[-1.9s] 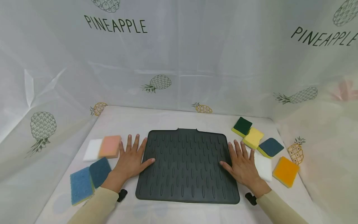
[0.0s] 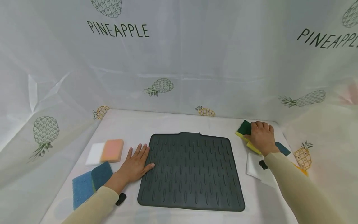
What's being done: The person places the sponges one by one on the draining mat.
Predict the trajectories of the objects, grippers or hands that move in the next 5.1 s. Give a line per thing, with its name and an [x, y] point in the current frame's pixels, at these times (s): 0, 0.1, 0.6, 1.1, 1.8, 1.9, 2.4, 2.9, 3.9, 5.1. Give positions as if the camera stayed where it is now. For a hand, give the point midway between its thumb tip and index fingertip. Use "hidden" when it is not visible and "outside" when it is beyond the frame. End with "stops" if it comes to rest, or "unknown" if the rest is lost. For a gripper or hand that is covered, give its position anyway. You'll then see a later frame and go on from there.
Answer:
green and yellow sponge: [245, 129] [245, 129] [245, 129] [246, 128] [246, 128] [245, 127] [233, 127] [205, 131] [160, 142] [160, 144]
right hand: [252, 132] [252, 131] [254, 127] [253, 132] [253, 133] [253, 132] [239, 130] [208, 133] [162, 143] [162, 145]

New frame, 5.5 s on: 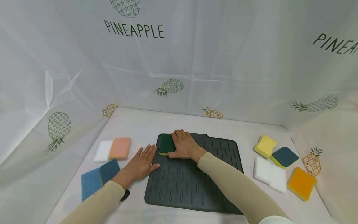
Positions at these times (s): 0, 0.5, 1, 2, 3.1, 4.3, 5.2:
yellow contoured sponge: [265, 146] [265, 146] [265, 146] [265, 146] [272, 146] [249, 138] [218, 137]
right hand: [169, 145] [169, 145] [181, 138] [265, 142] [274, 147] [252, 141] [220, 138]

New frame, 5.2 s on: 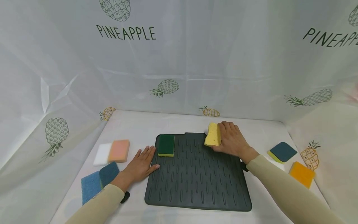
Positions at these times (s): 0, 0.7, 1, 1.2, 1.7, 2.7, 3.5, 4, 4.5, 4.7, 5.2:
yellow contoured sponge: [213, 135] [190, 143] [185, 144] stops
right hand: [218, 137] [192, 143] [186, 145] [185, 146] [184, 145] [184, 145] [205, 135] [245, 136] [282, 146] [288, 150] [292, 153]

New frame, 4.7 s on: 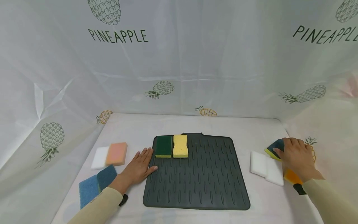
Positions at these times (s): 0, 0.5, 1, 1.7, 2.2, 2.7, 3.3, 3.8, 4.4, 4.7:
blue and yellow sponge: [277, 149] [278, 148] [278, 148] [271, 142] [256, 137] [238, 134] [216, 138] [202, 144] [197, 145] [196, 145]
right hand: [284, 147] [288, 150] [286, 155] [279, 149] [264, 140] [245, 137] [220, 140] [203, 145] [198, 146] [197, 146]

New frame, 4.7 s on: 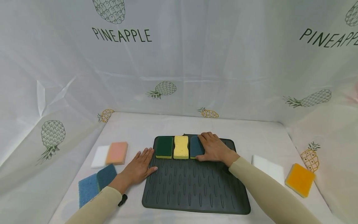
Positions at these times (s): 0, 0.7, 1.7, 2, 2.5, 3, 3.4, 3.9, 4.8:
white foam sponge: [260, 164] [260, 164] [260, 164] [260, 164] [260, 164] [260, 164] [260, 164] [264, 170] [254, 157]
right hand: [198, 148] [198, 148] [198, 148] [202, 146] [228, 147] [256, 157] [267, 167] [267, 171] [255, 155]

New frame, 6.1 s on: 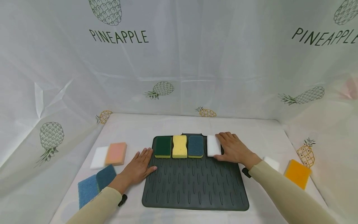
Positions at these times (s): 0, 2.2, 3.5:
right hand: [218, 147] [214, 147] [269, 158]

